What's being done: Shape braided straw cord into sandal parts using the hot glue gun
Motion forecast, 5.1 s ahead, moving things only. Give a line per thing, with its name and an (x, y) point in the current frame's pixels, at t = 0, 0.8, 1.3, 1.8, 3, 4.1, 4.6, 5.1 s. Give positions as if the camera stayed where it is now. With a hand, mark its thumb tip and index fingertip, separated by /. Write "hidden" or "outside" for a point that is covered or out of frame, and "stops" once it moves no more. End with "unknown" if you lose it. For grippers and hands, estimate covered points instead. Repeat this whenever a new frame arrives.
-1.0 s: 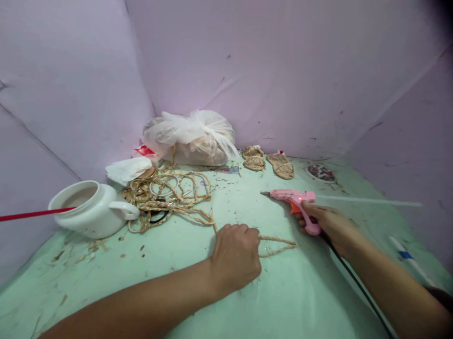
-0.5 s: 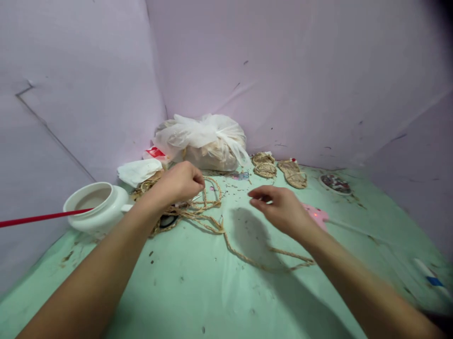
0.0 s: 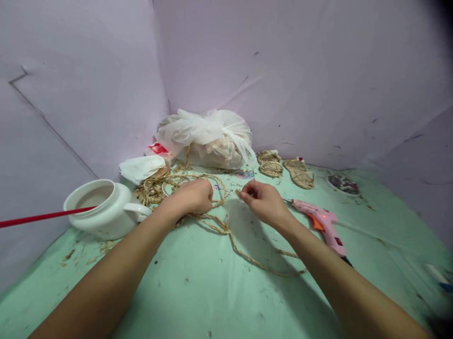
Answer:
braided straw cord: (230, 235) (208, 224) (220, 253) (220, 246) (266, 278) (237, 255) (239, 246) (256, 247)
loose straw strip: hidden hidden (181, 151) hidden (290, 197) (251, 148) (266, 179) (281, 212)
left hand: (204, 206)/(208, 208) (202, 202)/(207, 208) (176, 161)/(176, 164) (205, 152)/(200, 147) (282, 224)/(275, 233) (235, 173)/(238, 181) (247, 184)/(246, 192) (270, 221)/(259, 227)
right hand: (244, 195)/(240, 201) (223, 230)/(218, 233) (262, 281)/(255, 295) (248, 259)/(243, 264) (281, 214)/(275, 221) (280, 284)/(276, 284) (266, 243)/(263, 247) (286, 215)/(287, 209)

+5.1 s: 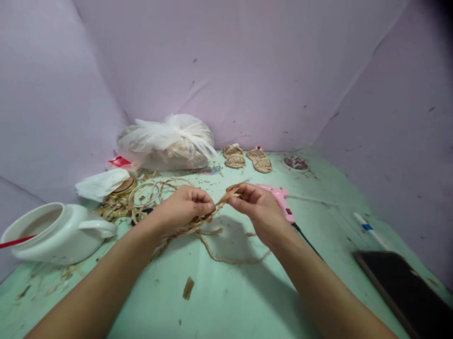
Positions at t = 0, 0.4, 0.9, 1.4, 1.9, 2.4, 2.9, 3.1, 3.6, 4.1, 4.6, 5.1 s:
braided straw cord: (205, 234) (207, 245) (212, 265) (218, 264) (222, 265) (224, 265) (225, 265) stops
loose straw strip: (225, 198) (217, 205) (216, 229) (212, 218) (213, 220) (213, 220) (208, 218) (210, 218) (213, 225) (216, 227) hidden hidden
left hand: (218, 208)/(210, 216) (207, 204)/(205, 209) (202, 219)/(207, 212) (200, 215)/(197, 221) (200, 218)/(202, 223) (197, 217)/(200, 224) (198, 212)/(209, 205) (204, 218)/(213, 206) (206, 217)/(201, 224) (201, 226)/(218, 190) (198, 223)/(200, 228) (199, 223)/(197, 229)
right hand: (227, 200)/(229, 194) (228, 201)/(227, 187) (213, 212)/(218, 205) (214, 210)/(217, 213) (210, 221)/(214, 232) (210, 220)/(217, 231) (209, 219)/(214, 236) (210, 220)/(218, 231) (212, 221)/(210, 234) (214, 215)/(213, 222) (206, 230)/(208, 239) (211, 224)/(209, 233)

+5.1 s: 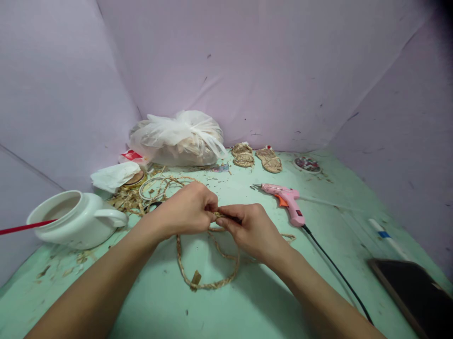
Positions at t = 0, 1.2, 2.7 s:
left hand: (209, 217)/(206, 223) (213, 206)/(213, 214) (215, 211)/(213, 218)
right hand: (220, 220)/(218, 229) (238, 202)/(229, 201) (223, 214)/(218, 218)

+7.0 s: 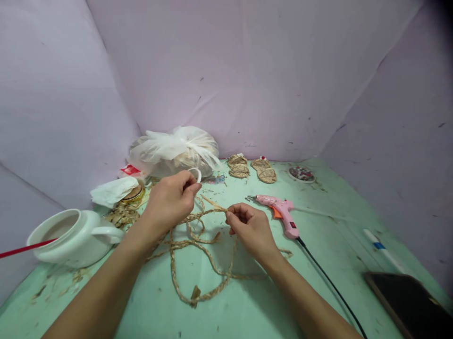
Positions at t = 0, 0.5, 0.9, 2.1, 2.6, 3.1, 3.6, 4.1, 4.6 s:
white plastic ring: (195, 175) (209, 196) (216, 199) hidden (204, 193) (203, 193) (203, 193) (201, 201) (202, 201)
left hand: (198, 185)/(193, 193) (204, 197)/(205, 201) (203, 195)/(204, 201) (195, 196)/(197, 198) (200, 196)/(202, 198) (199, 197)/(203, 198) (198, 197)/(203, 198) (217, 226)/(220, 229) (197, 205)/(202, 207)
right hand: (228, 214)/(226, 220) (228, 221)/(222, 221) (228, 219)/(224, 220) (223, 223)/(220, 228) (223, 223)/(220, 228) (223, 224)/(220, 229) (222, 224)/(219, 229) (227, 226)/(222, 230) (226, 230)/(222, 234)

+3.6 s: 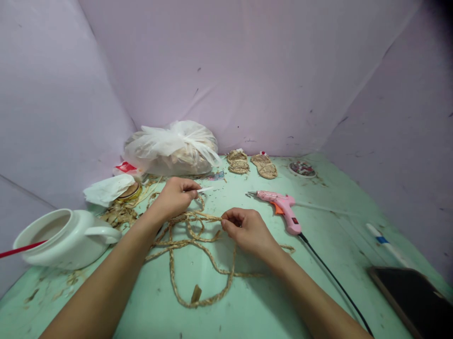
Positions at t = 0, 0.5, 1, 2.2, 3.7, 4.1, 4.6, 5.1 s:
white plastic ring: (202, 190) (200, 199) (202, 198) (224, 199) (208, 197) (208, 193) (204, 192) (208, 201)
left hand: (197, 194)/(203, 195) (218, 223)/(221, 227) (196, 203)/(201, 204) (209, 204)/(212, 206) (204, 195)/(208, 200) (209, 200)/(215, 204) (205, 204)/(216, 208) (202, 205)/(209, 207)
right hand: (223, 222)/(220, 227) (228, 223)/(223, 227) (227, 228)/(223, 231) (236, 207)/(231, 209) (231, 216)/(225, 216) (228, 216)/(221, 218) (227, 217)/(219, 218) (226, 222)/(216, 222)

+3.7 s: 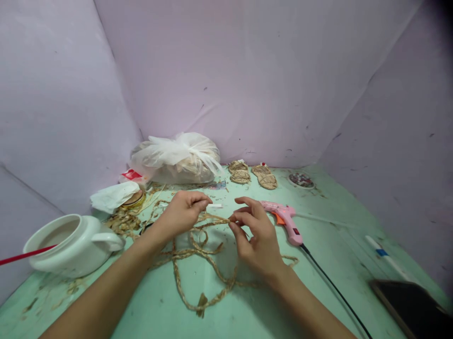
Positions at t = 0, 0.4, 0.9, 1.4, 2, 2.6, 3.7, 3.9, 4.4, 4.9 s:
braided straw cord: (222, 273) (223, 273) (224, 274) (222, 274) (224, 274) (221, 276) (225, 279) (224, 277) (229, 276) (230, 278)
white plastic ring: (213, 205) (213, 202) (210, 201) (212, 210) (188, 185) (170, 198) stops
left hand: (209, 203)/(213, 209) (214, 209)/(219, 213) (210, 212)/(220, 216) (206, 213)/(213, 215) (185, 194)/(191, 193) (212, 224)/(216, 232) (219, 246)/(218, 248) (224, 226)/(220, 230) (225, 223)/(223, 228) (219, 215)/(218, 220)
right hand: (235, 224)/(230, 224) (232, 224)/(225, 226) (231, 226)/(223, 226) (230, 230)/(221, 230) (222, 244)/(216, 248) (226, 238)/(217, 240) (224, 226)/(224, 228) (223, 224)/(223, 226) (225, 223)/(221, 225) (227, 225)/(222, 224)

